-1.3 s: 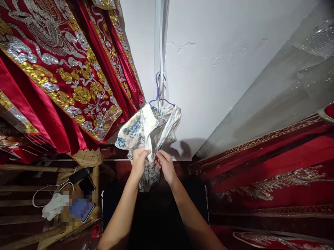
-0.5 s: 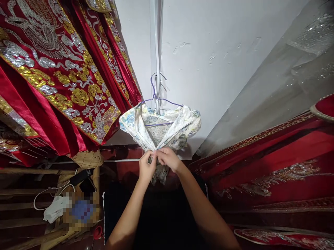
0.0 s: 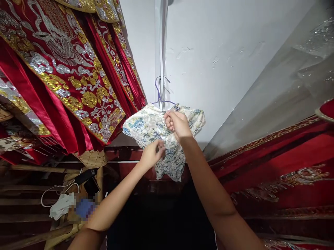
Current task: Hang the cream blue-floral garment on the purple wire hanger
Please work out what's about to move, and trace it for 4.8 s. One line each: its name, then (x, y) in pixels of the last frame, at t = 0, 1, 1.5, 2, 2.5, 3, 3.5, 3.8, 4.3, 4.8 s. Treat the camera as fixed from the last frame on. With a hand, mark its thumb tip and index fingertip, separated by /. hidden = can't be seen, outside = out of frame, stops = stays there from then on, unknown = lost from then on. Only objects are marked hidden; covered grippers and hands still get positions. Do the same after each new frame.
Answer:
cream blue-floral garment: (163, 138) (169, 143) (166, 165) (152, 160) (155, 149) (173, 139) (170, 142) (166, 149) (134, 183) (166, 146)
purple wire hanger: (161, 103) (161, 103) (161, 103) (161, 103) (166, 110) (164, 102) (166, 102) (146, 117) (153, 150) (173, 100)
left hand: (163, 146)/(163, 144) (151, 144)/(151, 147) (161, 148)/(164, 146) (126, 152)/(129, 152) (137, 120)/(142, 114) (133, 111)/(134, 111) (132, 111)/(131, 115) (140, 111)/(141, 117) (173, 125)/(182, 136) (130, 129)/(139, 128)
right hand: (166, 110)/(166, 117) (164, 152)/(168, 160) (162, 153)/(161, 149) (169, 131)/(166, 131) (174, 136)/(169, 130) (199, 111)/(200, 110) (219, 105)/(208, 105) (189, 133)/(172, 134) (183, 135)/(183, 136) (211, 107)/(207, 112)

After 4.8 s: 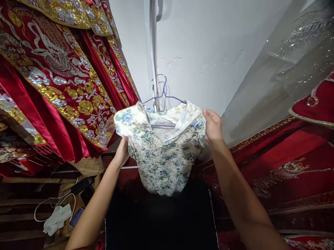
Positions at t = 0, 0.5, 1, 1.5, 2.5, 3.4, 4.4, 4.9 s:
cream blue-floral garment: (162, 149) (152, 149) (146, 150) (145, 148) (159, 149) (160, 153) (151, 168) (155, 154)
purple wire hanger: (164, 106) (155, 115) (155, 115) (155, 115) (155, 115) (155, 115) (155, 115) (171, 120)
left hand: (126, 135)/(135, 133) (142, 161)/(143, 158) (138, 167)/(137, 159) (140, 168)/(127, 158) (150, 136)/(152, 126) (139, 152)/(139, 154) (131, 164)/(133, 162) (135, 130)/(135, 132)
right hand: (201, 111)/(198, 115) (189, 151)/(190, 148) (152, 159)/(153, 165) (154, 163)/(155, 169) (159, 122)/(158, 128) (155, 156)/(158, 161) (164, 135)/(161, 131) (178, 137)/(181, 139)

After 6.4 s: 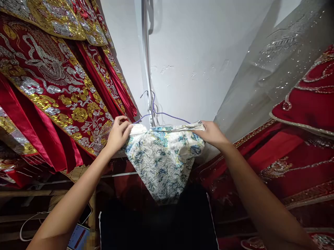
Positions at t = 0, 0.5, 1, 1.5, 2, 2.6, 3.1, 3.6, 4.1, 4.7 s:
cream blue-floral garment: (163, 156) (161, 154) (168, 145) (145, 197) (141, 170) (157, 142) (159, 145) (142, 145) (145, 147) (157, 148)
purple wire hanger: (158, 118) (151, 119) (165, 106) (134, 152) (128, 138) (144, 127) (151, 122) (150, 117) stops
left hand: (131, 126)/(132, 126) (133, 122)/(137, 121) (134, 112)/(135, 108) (144, 149)/(144, 151) (121, 127)/(120, 120) (136, 138)/(132, 129) (143, 147)/(140, 152) (142, 162)/(142, 161) (152, 168)/(152, 163) (159, 168)/(158, 172)

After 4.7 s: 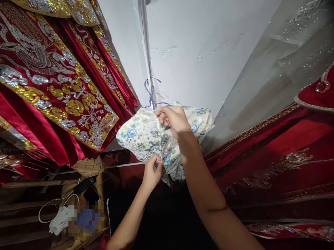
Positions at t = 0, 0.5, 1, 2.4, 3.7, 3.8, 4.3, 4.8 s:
cream blue-floral garment: (159, 141) (160, 145) (155, 136) (147, 164) (155, 156) (155, 157) (160, 143) (162, 141)
purple wire hanger: (152, 105) (152, 105) (152, 105) (152, 105) (161, 114) (159, 114) (142, 110) (146, 109)
left hand: (162, 161)/(161, 165) (156, 117)/(156, 119) (118, 143)/(124, 146) (130, 162)/(132, 164) (136, 128)/(138, 126) (134, 128)/(137, 122) (119, 116)/(119, 114) (121, 120)/(123, 120)
right hand: (157, 113)/(156, 119) (157, 122)/(155, 127) (156, 150)/(154, 156) (159, 130)/(154, 122) (174, 139)/(169, 134) (178, 136)/(174, 124) (183, 119)/(184, 120) unknown

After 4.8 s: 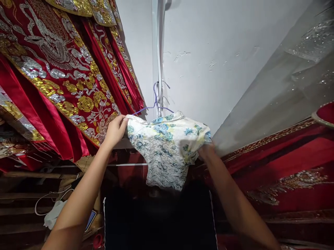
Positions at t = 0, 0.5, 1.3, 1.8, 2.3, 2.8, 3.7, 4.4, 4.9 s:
cream blue-floral garment: (167, 144) (157, 148) (136, 179) (175, 135) (165, 143) (147, 147) (164, 139) (160, 142) (158, 143)
purple wire hanger: (157, 111) (131, 123) (149, 155) (184, 90) (163, 111) (156, 113) stops
left hand: (128, 119)/(130, 119) (133, 116)/(133, 120) (168, 139)/(175, 127) (130, 139)/(139, 137) (136, 149)/(139, 148) (138, 174)/(142, 163) (156, 162)/(154, 157) (155, 144)/(152, 134) (154, 124)/(155, 124)

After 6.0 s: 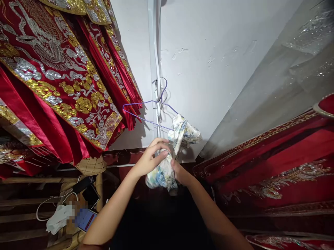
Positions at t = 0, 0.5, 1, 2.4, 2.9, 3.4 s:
cream blue-floral garment: (170, 154) (175, 160) (183, 164) (191, 157) (182, 161) (174, 164)
left hand: (169, 154)/(174, 153) (169, 165)/(174, 159) (175, 161)/(179, 163) (193, 153)/(196, 154) (175, 150)/(182, 151) (163, 161)/(166, 161)

